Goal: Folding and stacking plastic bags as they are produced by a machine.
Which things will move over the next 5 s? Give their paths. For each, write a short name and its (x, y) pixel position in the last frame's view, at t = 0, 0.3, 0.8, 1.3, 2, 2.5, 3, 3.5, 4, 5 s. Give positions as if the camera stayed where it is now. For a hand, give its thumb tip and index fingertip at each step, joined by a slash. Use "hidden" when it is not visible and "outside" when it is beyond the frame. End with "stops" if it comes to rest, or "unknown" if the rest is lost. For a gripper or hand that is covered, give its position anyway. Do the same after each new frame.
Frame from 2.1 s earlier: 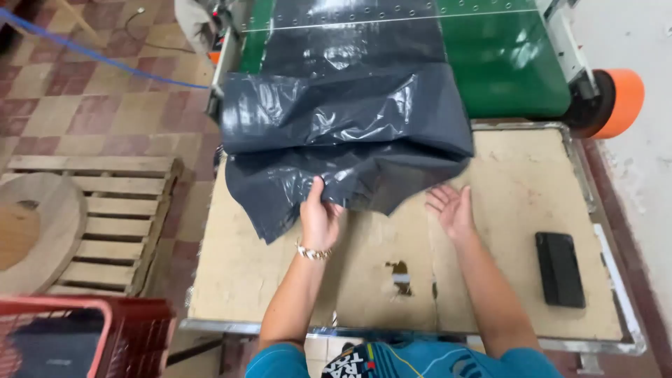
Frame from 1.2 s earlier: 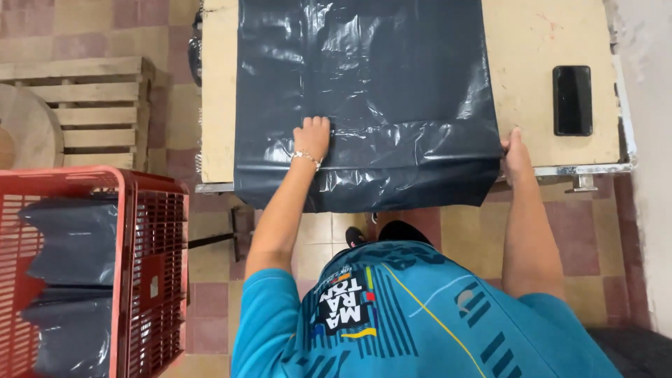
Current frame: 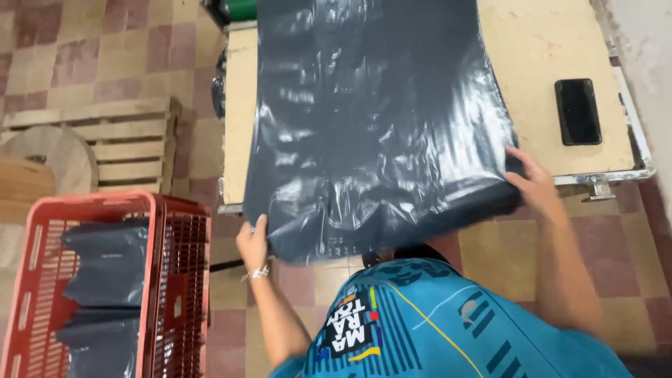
bunch of black plastic bags: (373, 121) (391, 157) (395, 81) (387, 71) (381, 88) (381, 77) (387, 88) (382, 85) (383, 112) (379, 128)
left hand: (262, 218)/(263, 222) (166, 354)/(177, 308) (219, 16)/(226, 11) (278, 137)/(259, 149) (265, 192)/(266, 200) (322, 139)/(305, 117) (343, 76)/(327, 62) (375, 62)/(363, 52) (300, 98)/(290, 100) (294, 77)/(288, 63)
right hand: (505, 173)/(507, 149) (594, 183)/(573, 180) outside (509, 79)/(523, 78) (509, 161)/(516, 168) (447, 128)/(461, 99) (453, 23)/(478, 3) outside (487, 35)/(480, 42) (457, 51)/(457, 36)

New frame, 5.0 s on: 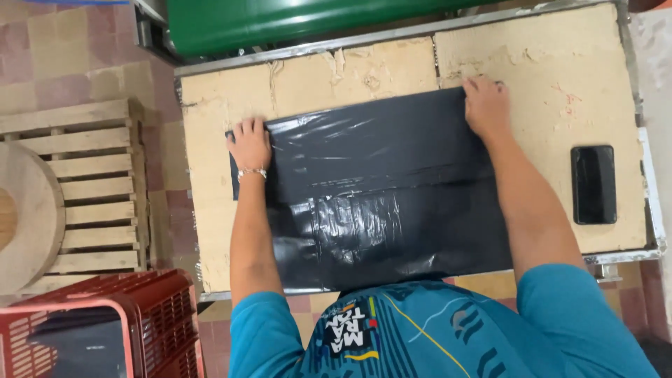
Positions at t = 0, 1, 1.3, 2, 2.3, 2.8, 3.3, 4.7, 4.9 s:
bunch of black plastic bags: (373, 194) (382, 202) (384, 204) (384, 204) (385, 197) (421, 224) (450, 208) (329, 331) outside
left hand: (270, 135)/(261, 119) (337, 245)/(321, 226) (320, 243)/(300, 216) (312, 222)/(288, 190) (306, 256)/(305, 248) (373, 197)/(379, 219) (377, 199)/(371, 207) outside outside
right hand: (462, 101)/(464, 81) (411, 236)/(415, 217) (420, 228)/(435, 198) (440, 178)/(466, 151) (338, 266)/(338, 231) (403, 269)/(399, 270) (455, 262)/(446, 258) (359, 252)/(349, 244) (254, 323)/(233, 301)

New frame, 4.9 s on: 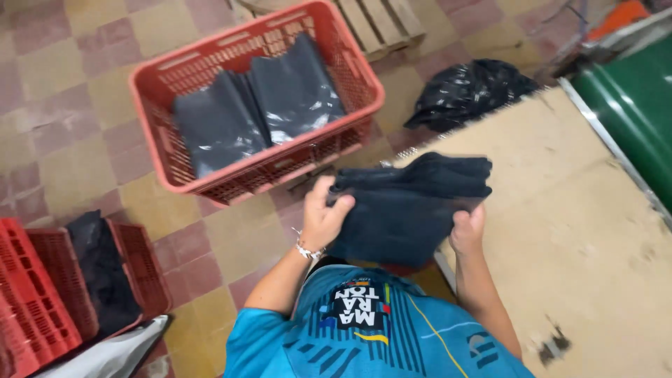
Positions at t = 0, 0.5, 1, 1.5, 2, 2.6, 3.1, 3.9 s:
bunch of black plastic bags: (407, 210) (187, 66) (209, 108) (216, 113) hidden hidden hidden hidden
left hand: (348, 192)/(339, 183) (119, 27)/(106, 19) (173, 81)/(149, 69) (242, 84)/(203, 80) unknown
right hand: (459, 211)/(458, 186) (247, 87)/(256, 80) (242, 117)/(250, 111) (294, 121)/(296, 115) (534, 329)/(536, 332) outside outside outside

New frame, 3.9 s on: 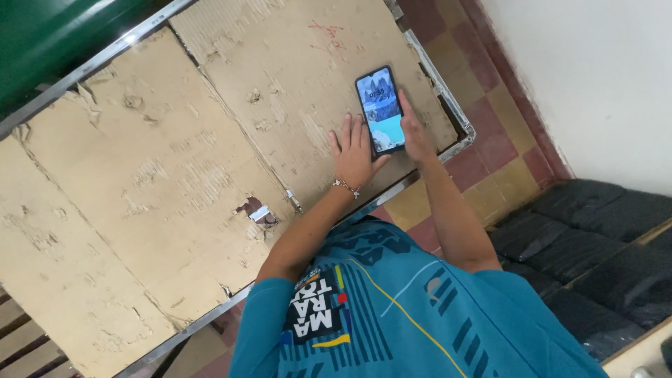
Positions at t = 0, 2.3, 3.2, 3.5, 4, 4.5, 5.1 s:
bunch of black plastic bags: hidden hidden outside outside (33, 141) (41, 91) (88, 127)
left hand: (390, 156)/(366, 125) outside outside/(32, 88) outside/(15, 158) (102, 236)/(112, 242) (32, 212)/(15, 243) (82, 272)/(76, 271)
right hand: (402, 117)/(400, 91) (214, 179)/(218, 162) (218, 171)/(214, 169) (229, 135)/(223, 133) (191, 105)/(208, 102) (143, 3)/(185, 37) (221, 115)/(237, 107)

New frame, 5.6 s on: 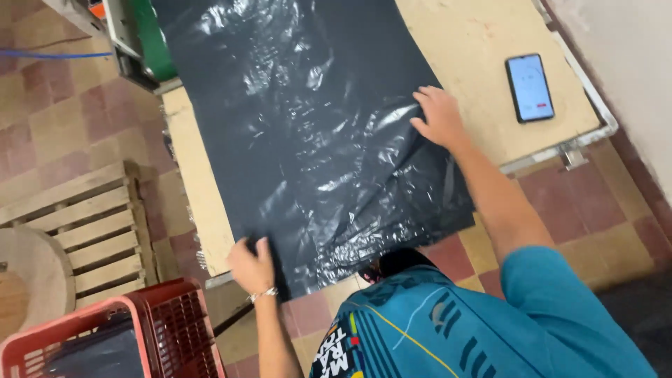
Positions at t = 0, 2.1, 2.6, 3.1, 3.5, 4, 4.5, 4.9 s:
bunch of black plastic bags: (320, 131) (344, 178) (347, 214) (317, 102) (321, 104) (336, 117) (325, 130) (327, 124)
left hand: (263, 239)/(246, 239) (216, 282)/(209, 280) (165, 320)/(149, 339) (218, 210)/(209, 223) (231, 233)/(236, 248) (259, 195)/(242, 189) (348, 111)/(334, 86) (262, 65)/(280, 70)
right hand: (411, 118)/(413, 92) (518, 210)/(519, 178) (612, 102)/(591, 71) (449, 113)/(458, 120) (459, 139)/(468, 148) (459, 129)/(478, 121) (385, 21)/outside (387, 2)/outside

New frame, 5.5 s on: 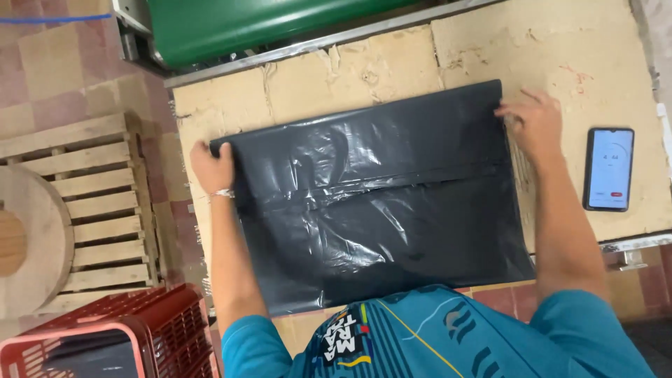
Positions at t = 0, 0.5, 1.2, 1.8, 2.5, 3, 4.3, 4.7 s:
bunch of black plastic bags: (373, 200) (380, 203) (378, 215) (377, 227) (375, 217) (375, 213) (422, 230) (428, 235)
left hand: (228, 143)/(214, 140) (256, 148)/(246, 131) (252, 267)/(247, 269) (364, 262)/(353, 230) (366, 214)/(349, 181) (309, 276)/(309, 257) (361, 238)/(349, 241) (397, 207)/(368, 196)
right hand: (514, 120)/(491, 111) (457, 101)/(456, 84) (513, 223)/(515, 231) (363, 269)/(364, 232) (380, 204)/(391, 171) (362, 258)/(367, 221) (434, 271)/(427, 264) (470, 262)/(468, 251)

